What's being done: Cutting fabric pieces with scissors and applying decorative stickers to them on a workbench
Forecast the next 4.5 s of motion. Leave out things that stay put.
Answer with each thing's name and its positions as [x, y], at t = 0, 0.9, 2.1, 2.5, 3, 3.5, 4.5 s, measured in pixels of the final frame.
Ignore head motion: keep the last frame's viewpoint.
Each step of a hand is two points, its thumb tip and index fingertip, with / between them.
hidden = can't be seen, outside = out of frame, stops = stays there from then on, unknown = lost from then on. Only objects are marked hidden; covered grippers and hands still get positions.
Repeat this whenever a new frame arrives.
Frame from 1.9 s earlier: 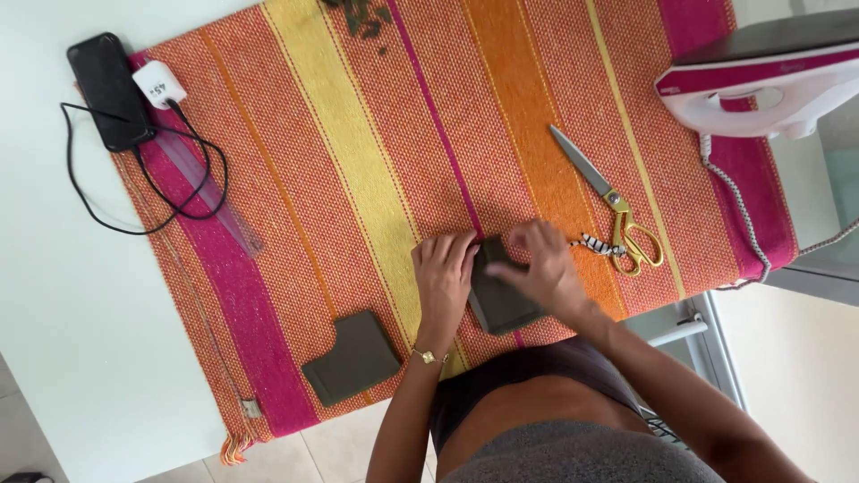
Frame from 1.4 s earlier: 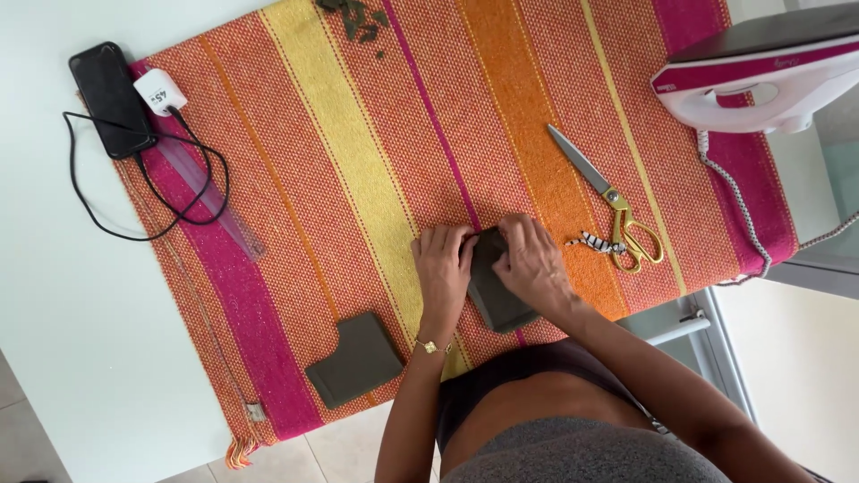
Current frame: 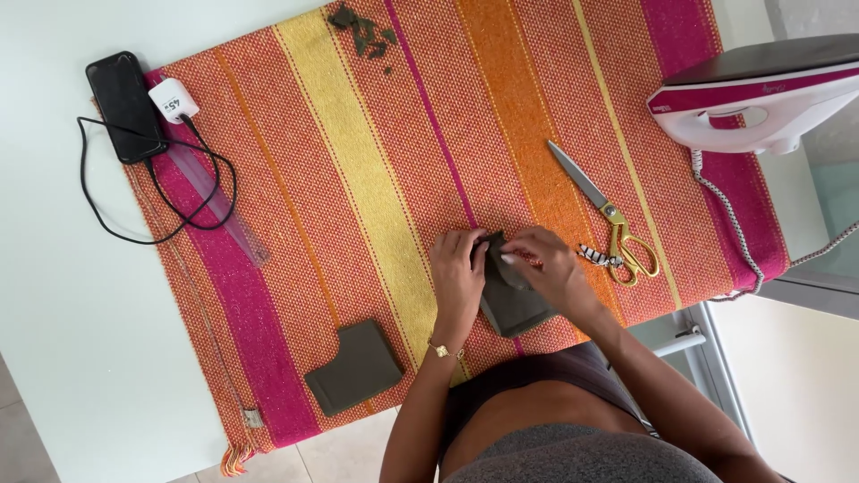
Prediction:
olive green L-shaped fabric piece: [509, 291] [517, 292] [521, 292] [508, 288] [511, 293] [510, 292] [527, 356]
left hand: [488, 245]/[486, 233] [516, 286]/[503, 253] [518, 290]/[508, 255] [470, 249]/[471, 242] [496, 251]/[484, 247] [493, 283]/[486, 282] [521, 356]/[518, 346]
right hand: [507, 256]/[505, 246] [507, 246]/[500, 245] [520, 252]/[507, 242] [519, 256]/[507, 247] [521, 248]/[508, 240] [511, 285]/[509, 275] [530, 357]/[534, 349]

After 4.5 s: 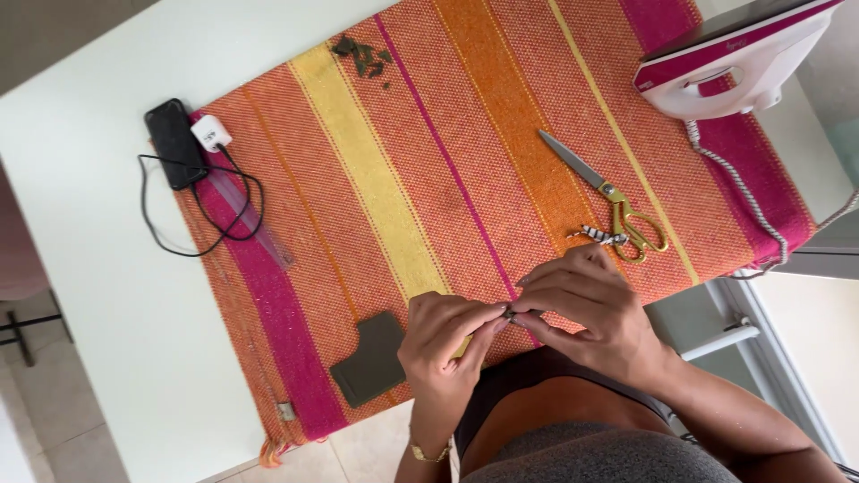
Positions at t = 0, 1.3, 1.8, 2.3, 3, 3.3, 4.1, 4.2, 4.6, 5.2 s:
olive green L-shaped fabric piece: [510, 315] [550, 288] [506, 302] [488, 316] [487, 300] [505, 298] [490, 266] [477, 240] [505, 251] [492, 245]
gold-handled scissors: [611, 193] [611, 193] [611, 193] [611, 193] [611, 193] [612, 195] [546, 238] [544, 235] [592, 197] [578, 214]
left hand: [506, 318]/[500, 306] [488, 335]/[490, 336] [503, 339]/[486, 317] [484, 318]/[484, 316] [456, 288]/[465, 282] [448, 286]/[456, 278] [466, 289]/[459, 265] [475, 297]/[471, 281] [477, 292]/[479, 297] [465, 285]/[452, 284]
right hand: [513, 315]/[515, 307] [503, 342]/[509, 342] [506, 333]/[514, 315] [510, 327]/[509, 293] [613, 227]/[623, 184] [631, 250]/[636, 205] [531, 306]/[514, 283] [519, 285]/[522, 269] [527, 265]/[558, 238] [520, 264]/[545, 243]

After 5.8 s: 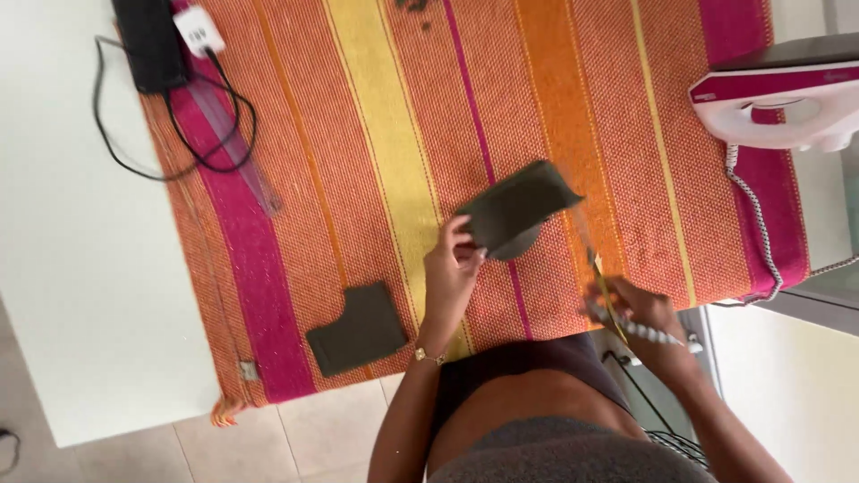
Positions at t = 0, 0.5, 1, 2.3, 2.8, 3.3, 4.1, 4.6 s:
gold-handled scissors: [596, 268] [579, 326] [539, 287] [521, 283] [521, 283] [522, 281] [535, 260] [539, 259]
left hand: [477, 253]/[463, 217] [492, 256]/[494, 262] [489, 254]/[492, 258] [488, 251]/[493, 257] [486, 252]/[492, 256] [488, 251]/[492, 255] [494, 249]/[495, 245] [491, 247]/[495, 244]
right hand: [586, 313]/[590, 288] [602, 371]/[594, 371] [548, 328]/[549, 339] [523, 321]/[529, 323] [526, 323]/[533, 325] [536, 313]/[541, 330] [561, 292]/[566, 291] [563, 286]/[570, 286]

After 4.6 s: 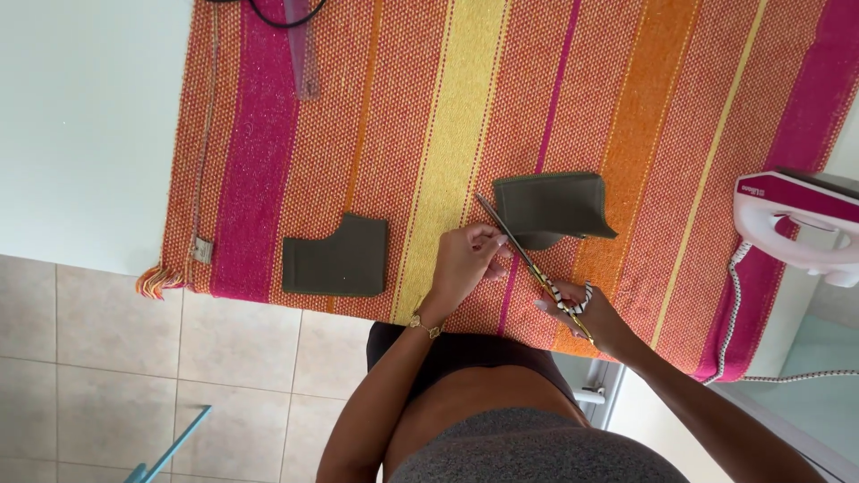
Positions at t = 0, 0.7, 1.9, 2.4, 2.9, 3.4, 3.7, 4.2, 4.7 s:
olive green L-shaped fabric piece: [552, 208] [552, 208] [508, 298] [506, 299] [515, 302] [518, 300] stops
gold-handled scissors: [537, 272] [625, 248] [660, 244] stops
left hand: [502, 242]/[504, 241] [487, 147]/[480, 141] [506, 246]/[518, 223] [495, 247]/[512, 236] [500, 250]/[515, 250] [497, 254]/[514, 254] [493, 256]/[508, 253] [489, 262]/[502, 256] [495, 248]/[500, 235]
right hand: [541, 306]/[547, 309] [599, 290]/[616, 273] [519, 266]/[533, 247] [511, 273]/[514, 252] [514, 259]/[516, 236] [524, 260]/[521, 242] [522, 260]/[519, 245] [508, 228]/[510, 231] [516, 245]/[519, 237]

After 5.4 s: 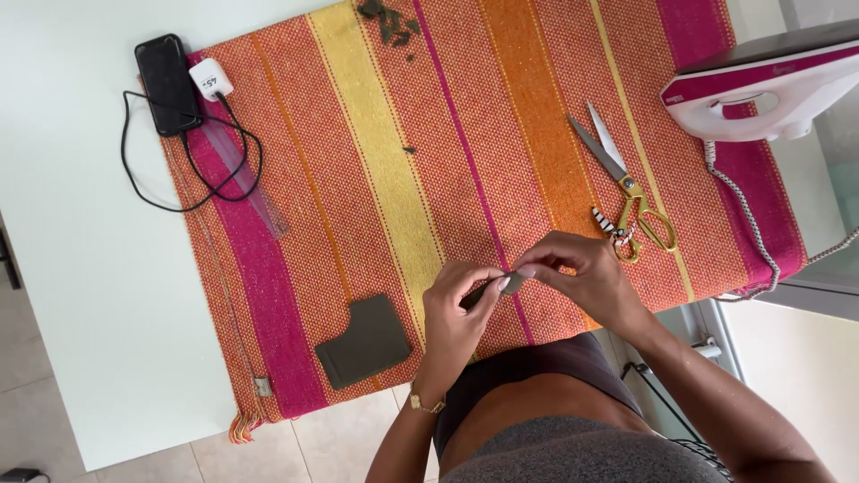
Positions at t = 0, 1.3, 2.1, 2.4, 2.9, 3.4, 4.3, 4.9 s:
olive green L-shaped fabric piece: [499, 286] [488, 285] [518, 258] [541, 315] [521, 296] [521, 293] [516, 284] [518, 285]
left hand: [503, 281]/[503, 274] [516, 323]/[521, 318] [533, 310]/[530, 270] [507, 291]/[509, 281] [499, 253]/[499, 240] [493, 251]/[494, 250] [463, 243]/[466, 236] [468, 266]/[489, 246]
right hand: [519, 271]/[515, 262] [536, 313]/[529, 312] [539, 302]/[538, 286] [510, 260]/[502, 256] [508, 253]/[506, 233] [513, 245]/[509, 239] [509, 280]/[498, 253] [528, 255]/[529, 226]

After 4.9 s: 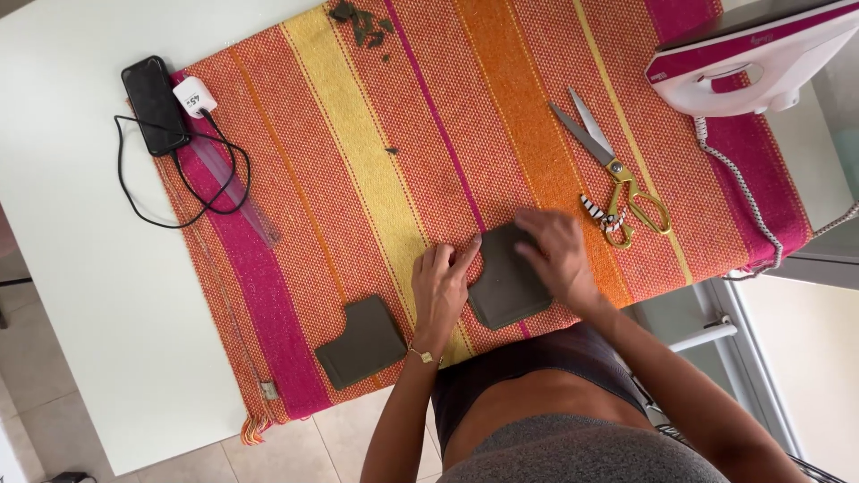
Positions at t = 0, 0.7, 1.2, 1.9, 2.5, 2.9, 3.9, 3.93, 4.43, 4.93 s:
left hand: [460, 261]/[479, 239] [467, 262]/[480, 241] [489, 273]/[477, 242] [483, 283]/[479, 236] [485, 286]/[482, 239] [461, 266]/[436, 233] [460, 396]/[424, 384] [435, 417]/[430, 412] outside outside
right hand: [515, 247]/[514, 217] [517, 225]/[524, 219] [510, 250]/[512, 235] [585, 251]/[587, 243] [509, 228]/[512, 225] [536, 286]/[539, 283] [682, 234]/[687, 243] [715, 233]/[708, 257] [858, 350]/[795, 397] [792, 292]/[781, 349]

